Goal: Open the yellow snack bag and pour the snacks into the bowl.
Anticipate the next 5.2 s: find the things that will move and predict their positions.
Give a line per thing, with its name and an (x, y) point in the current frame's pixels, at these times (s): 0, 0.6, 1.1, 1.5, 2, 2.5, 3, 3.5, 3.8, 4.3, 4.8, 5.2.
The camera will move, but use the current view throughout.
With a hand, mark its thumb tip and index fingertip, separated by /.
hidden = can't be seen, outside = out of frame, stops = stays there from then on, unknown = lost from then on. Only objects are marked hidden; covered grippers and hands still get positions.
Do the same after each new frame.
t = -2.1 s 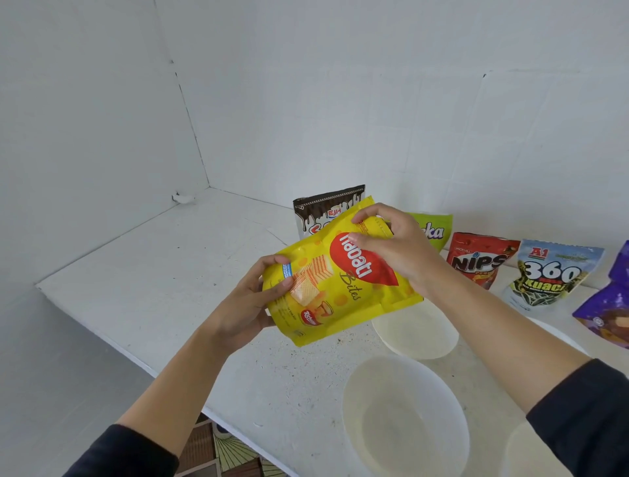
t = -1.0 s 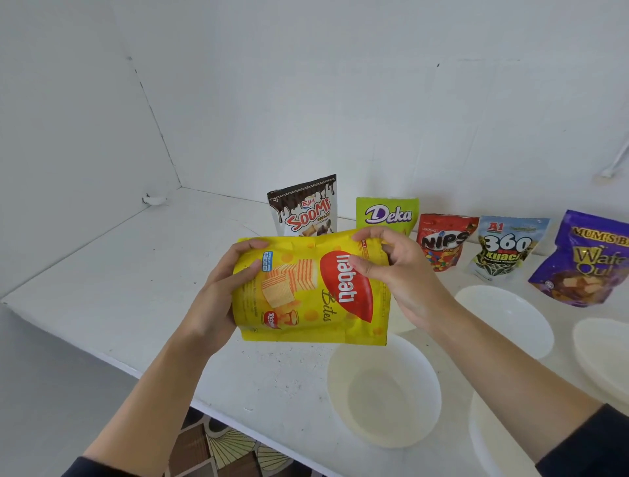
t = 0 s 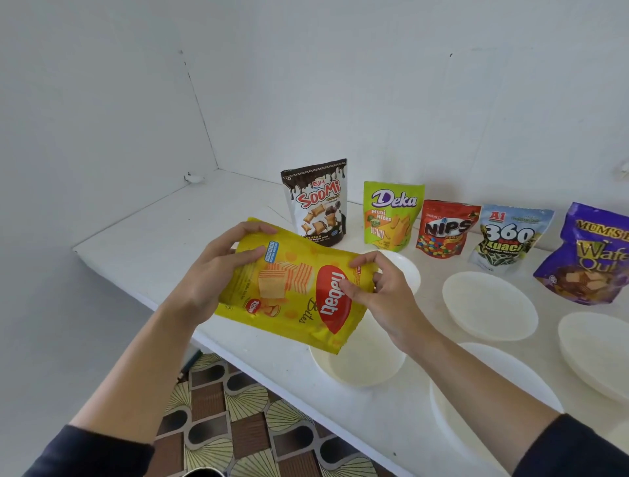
yellow Nabati snack bag: (293, 285) (289, 278) (293, 263) (305, 268) (311, 244) (322, 246) (321, 257) (321, 268) (325, 261) (337, 248) (341, 274) (311, 272)
left hand: (264, 246)/(274, 231) (260, 236)/(272, 219) (266, 219)/(277, 202) (292, 214)/(302, 199) (304, 187)/(313, 171) (321, 206)/(334, 172) (302, 238)/(302, 194) (290, 243)/(276, 219) (287, 240)/(272, 224) (306, 276)/(283, 237) (324, 231)/(317, 210) (280, 215)/(277, 202)
right hand: (337, 279)/(349, 266) (336, 276)/(348, 264) (340, 264)/(355, 255) (355, 275)/(368, 267) (365, 257)/(382, 251) (375, 262)/(389, 256) (361, 268)/(391, 249) (345, 270)/(362, 240) (363, 253)/(362, 239) (383, 245)/(386, 228) (375, 223)/(373, 213) (345, 224)/(350, 211)

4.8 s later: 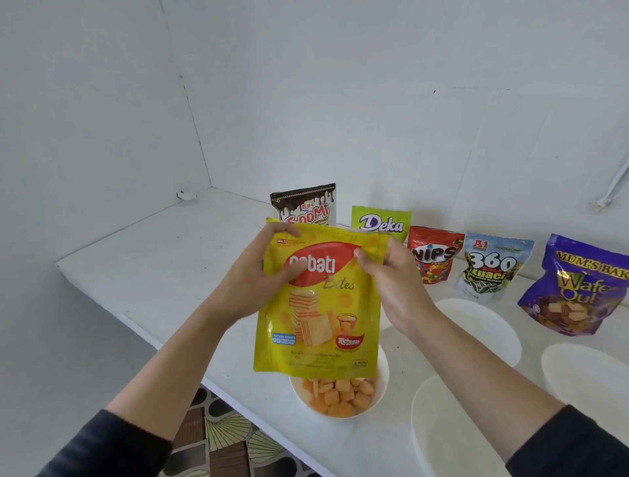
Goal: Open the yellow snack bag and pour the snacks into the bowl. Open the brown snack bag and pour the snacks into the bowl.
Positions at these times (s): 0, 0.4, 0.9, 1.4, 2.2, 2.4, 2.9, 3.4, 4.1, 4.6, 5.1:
yellow Nabati snack bag: (321, 300) (289, 298) (40, 444) outside outside outside hidden hidden hidden hidden hidden
brown SooMi snack bag: (306, 207) (306, 207) (306, 207) (306, 207) (306, 207) (306, 207) (306, 207) (306, 207) (306, 207) (297, 225) (281, 260)
left hand: (305, 256)/(299, 235) (262, 239)/(260, 226) outside outside outside outside outside (243, 235)/(249, 238) (287, 186)/(286, 177) (284, 194)/(285, 197) (256, 227)/(263, 226)
right hand: (357, 249)/(356, 239) (327, 249)/(332, 237) (103, 360)/(96, 351) (18, 453)/(8, 446) outside outside/(104, 470) (44, 308)/(48, 293) (304, 238)/(306, 235) (315, 179)/(316, 165) (314, 193)/(313, 192) (296, 226)/(292, 221)

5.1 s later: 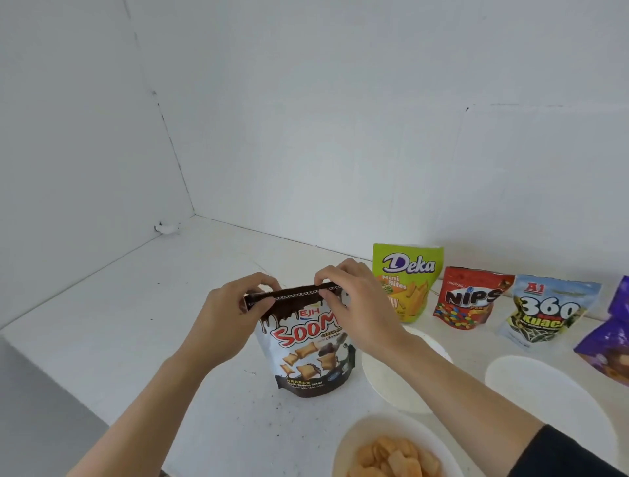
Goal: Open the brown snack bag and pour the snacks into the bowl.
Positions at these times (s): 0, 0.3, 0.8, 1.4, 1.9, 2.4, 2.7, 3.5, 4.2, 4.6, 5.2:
left hand: (268, 294)/(279, 294) (263, 306)/(279, 294) (267, 310)/(281, 298) (270, 311)/(278, 299) (269, 311)/(270, 304) (272, 310)/(274, 305) (271, 311)/(273, 306) (266, 310)/(272, 306) (271, 304)/(284, 297) (289, 307)/(290, 304) (288, 306)/(293, 297)
right hand: (320, 289)/(315, 283) (317, 302)/(306, 293) (300, 304)/(291, 299) (298, 306)/(288, 305) (298, 303)/(286, 298) (300, 302)/(286, 303) (300, 306)/(284, 305) (317, 305)/(319, 303) (318, 300)/(313, 297) (317, 302)/(313, 299) (318, 301)/(308, 296)

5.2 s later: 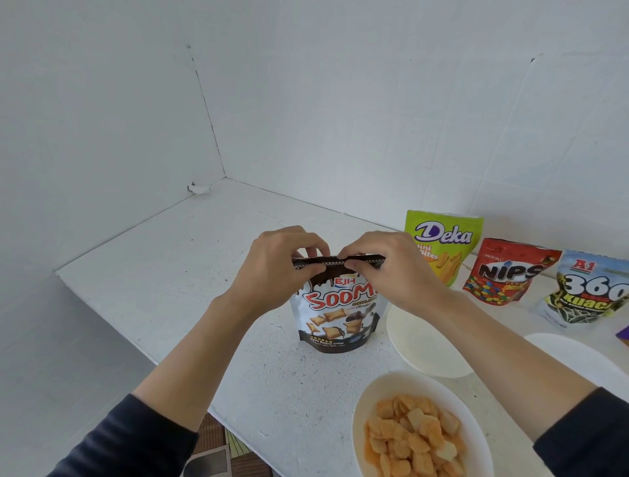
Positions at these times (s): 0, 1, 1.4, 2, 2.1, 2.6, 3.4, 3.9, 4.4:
brown SooMi snack bag: (337, 305) (333, 311) (333, 320) (331, 323) (331, 323) (335, 327) (334, 326) (332, 331) (330, 313)
left hand: (319, 262)/(325, 253) (327, 252)/(329, 263) (333, 265)/(334, 271) (338, 272)/(340, 272) (344, 275)/(342, 270) (334, 275)/(340, 273) (336, 276)/(339, 272) (331, 270)/(319, 285) (331, 259)/(316, 262)
right hand: (349, 260)/(340, 254) (343, 266)/(341, 264) (343, 267)/(341, 267) (342, 269)/(341, 269) (345, 268)/(344, 269) (348, 270)/(345, 269) (349, 271)/(342, 271) (350, 274)/(346, 275) (345, 283)/(332, 271)

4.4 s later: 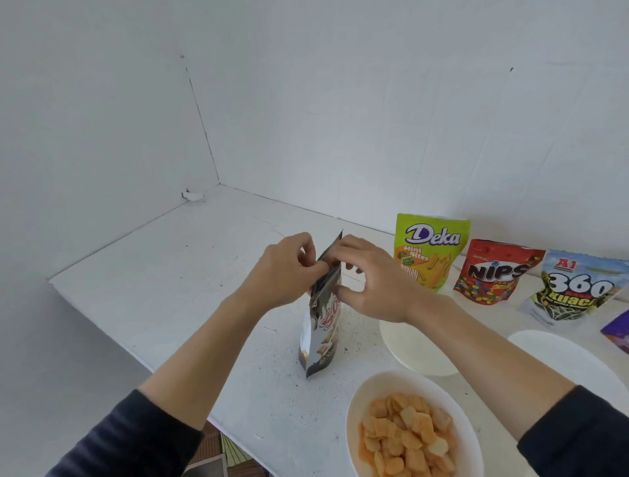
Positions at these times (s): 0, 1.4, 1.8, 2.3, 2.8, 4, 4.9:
brown SooMi snack bag: (322, 315) (339, 266) (357, 236) (372, 263) (373, 265) (373, 265) (390, 237)
left hand: (323, 262)/(309, 265) (306, 225)/(317, 225) (312, 270)/(300, 235) (306, 262)/(313, 246) (316, 247)/(320, 235) (344, 220)/(353, 207) (399, 179)/(411, 148)
right hand: (336, 285)/(323, 273) (347, 208)/(338, 197) (398, 162)/(392, 154) (400, 216)/(399, 209) (407, 233)/(412, 224) (424, 264)/(431, 260) (449, 251)/(458, 251)

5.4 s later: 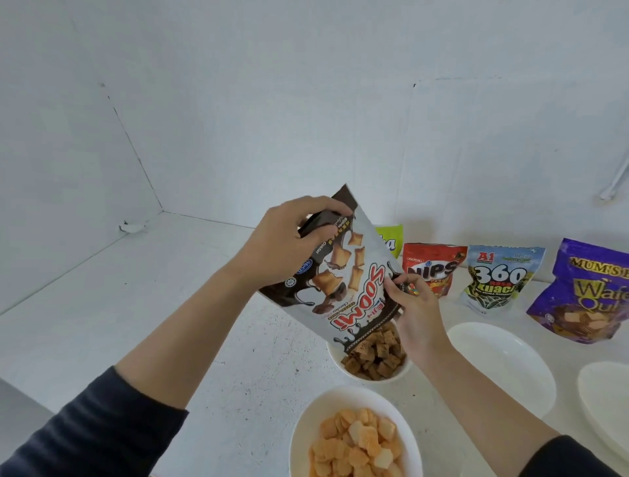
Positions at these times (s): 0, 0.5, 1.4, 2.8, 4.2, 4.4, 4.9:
brown SooMi snack bag: (339, 273) (319, 286) (322, 279) outside outside outside outside
left hand: (333, 222)/(350, 210) (301, 255)/(303, 236) (289, 305)/(266, 287) outside outside outside outside
right hand: (383, 282)/(395, 286) (360, 278)/(382, 272) (374, 227)/(386, 227) outside outside outside outside

